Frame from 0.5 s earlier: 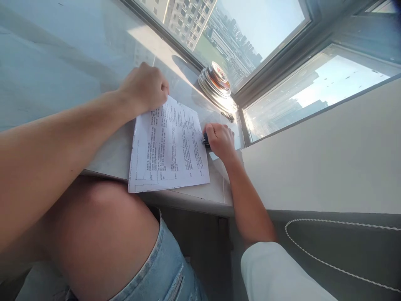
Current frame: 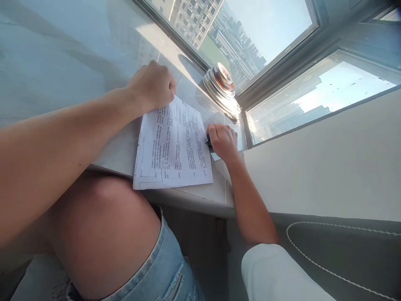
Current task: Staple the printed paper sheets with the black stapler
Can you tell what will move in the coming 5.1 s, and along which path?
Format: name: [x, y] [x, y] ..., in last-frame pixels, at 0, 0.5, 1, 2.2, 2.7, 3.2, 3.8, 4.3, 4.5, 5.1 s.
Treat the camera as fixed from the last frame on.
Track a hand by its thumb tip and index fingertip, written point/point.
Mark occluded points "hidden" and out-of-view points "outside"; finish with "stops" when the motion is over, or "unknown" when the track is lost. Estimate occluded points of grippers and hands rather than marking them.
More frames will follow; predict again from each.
printed paper sheets: [175, 146] [178, 146] [181, 147] [185, 148] [183, 148] [181, 149] [179, 148] stops
right hand: [211, 126]/[211, 140] [212, 127]/[209, 139] [214, 127]/[211, 140] [213, 129]/[211, 141] [208, 128]/[209, 141] [208, 128]/[210, 142] [208, 128]/[209, 141] [221, 123]/[215, 136] [222, 123]/[216, 136] [219, 125]/[215, 137]

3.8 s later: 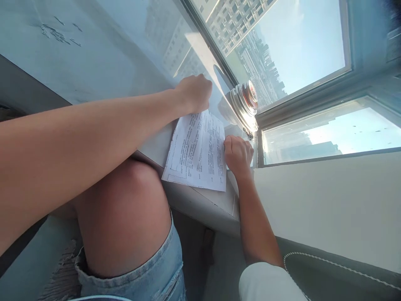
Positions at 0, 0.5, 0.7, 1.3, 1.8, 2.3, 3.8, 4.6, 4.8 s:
black stapler: [226, 149] [233, 151] [233, 151] [231, 153] stops
right hand: [229, 138]/[227, 150] [243, 137]/[234, 148] [244, 137]/[235, 147] [240, 138]/[233, 149] [238, 139]/[232, 149] [236, 139]/[230, 149] [234, 140]/[228, 149] [231, 136]/[228, 147] [226, 136]/[226, 149]

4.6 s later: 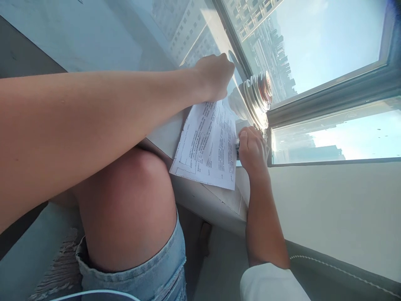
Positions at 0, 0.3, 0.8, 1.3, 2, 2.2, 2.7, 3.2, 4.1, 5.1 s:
black stapler: [238, 150] [242, 149] [250, 149] [258, 147] [284, 150] [277, 152] [301, 144] [236, 143] [245, 150] [250, 159]
left hand: [213, 90]/[216, 92] [213, 89]/[218, 92] [211, 86]/[212, 96] [214, 89]/[216, 91] [218, 93]/[209, 100] [219, 118]/[216, 107] [223, 134]/[228, 126] [225, 109]/[225, 117] [226, 107]/[225, 118] [261, 158]/[252, 162]
right hand: [246, 130]/[240, 142] [241, 130]/[238, 144] [257, 131]/[246, 145] [256, 131]/[249, 144] [271, 127]/[262, 138] [264, 133]/[258, 140] [269, 137]/[268, 136] [226, 147]/[231, 140] [241, 160]/[236, 142] [246, 138]/[244, 133]

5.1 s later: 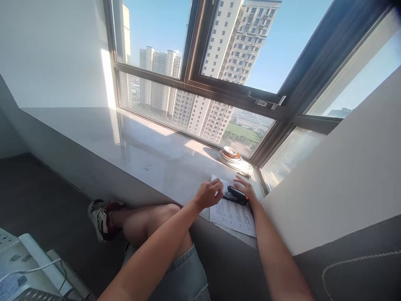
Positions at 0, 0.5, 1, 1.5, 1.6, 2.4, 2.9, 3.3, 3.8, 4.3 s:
printed paper sheets: [232, 208] [202, 184] [181, 180] [206, 198] stops
black stapler: [235, 195] [209, 186] stops
left hand: [221, 189]/[220, 193] [239, 224]/[233, 223] [227, 199]/[223, 205] [200, 173]/[204, 177] [196, 172]/[200, 172] [200, 172]/[203, 178] [197, 170]/[202, 175] unknown
right hand: [233, 184]/[233, 181] [212, 172]/[210, 169] [185, 163]/[186, 156] [209, 175]/[208, 168] [210, 175]/[209, 168] [215, 194]/[218, 188] [216, 194]/[221, 189] [216, 193]/[221, 192] [216, 193]/[221, 187] [217, 194]/[215, 187]

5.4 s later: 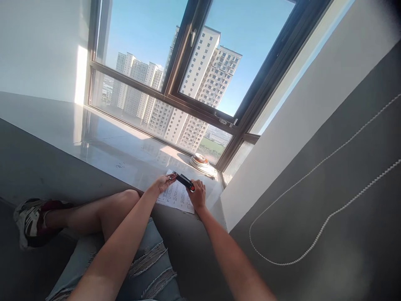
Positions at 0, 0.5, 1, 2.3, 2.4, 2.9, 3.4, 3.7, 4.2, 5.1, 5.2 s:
right hand: [189, 186]/[190, 181] [183, 188]/[187, 188] [181, 191]/[183, 185] [205, 182]/[205, 181] [205, 182]/[204, 182] [192, 179]/[190, 177] [184, 188]/[182, 177] [184, 187]/[182, 179] [184, 186]/[183, 181] stops

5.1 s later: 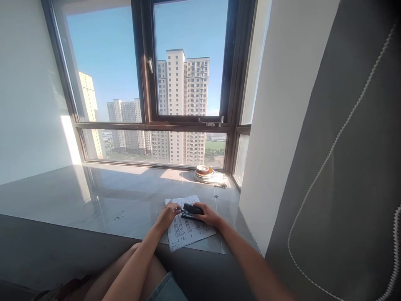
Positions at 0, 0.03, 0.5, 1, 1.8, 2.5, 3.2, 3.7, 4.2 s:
printed paper sheets: [188, 223] [188, 223] [188, 223] [188, 223] [205, 229] [209, 229] [145, 214] [177, 220] [177, 220]
black stapler: [192, 212] [193, 211] [192, 211] [191, 212] [210, 221] [181, 214] stops
left hand: [180, 210]/[183, 209] [180, 210]/[183, 209] [179, 211]/[182, 210] [182, 219]/[180, 206] [177, 220]/[182, 217] [173, 224]/[182, 221] [156, 218]/[162, 221] [161, 217]/[168, 220] [171, 222]/[171, 216]
right hand: [194, 217]/[192, 212] [194, 217]/[192, 212] [193, 217]/[193, 212] [192, 217]/[191, 212] [210, 223]/[210, 215] [208, 204]/[210, 197] [159, 194]/[165, 188] [179, 199]/[184, 192] [190, 194]/[190, 196]

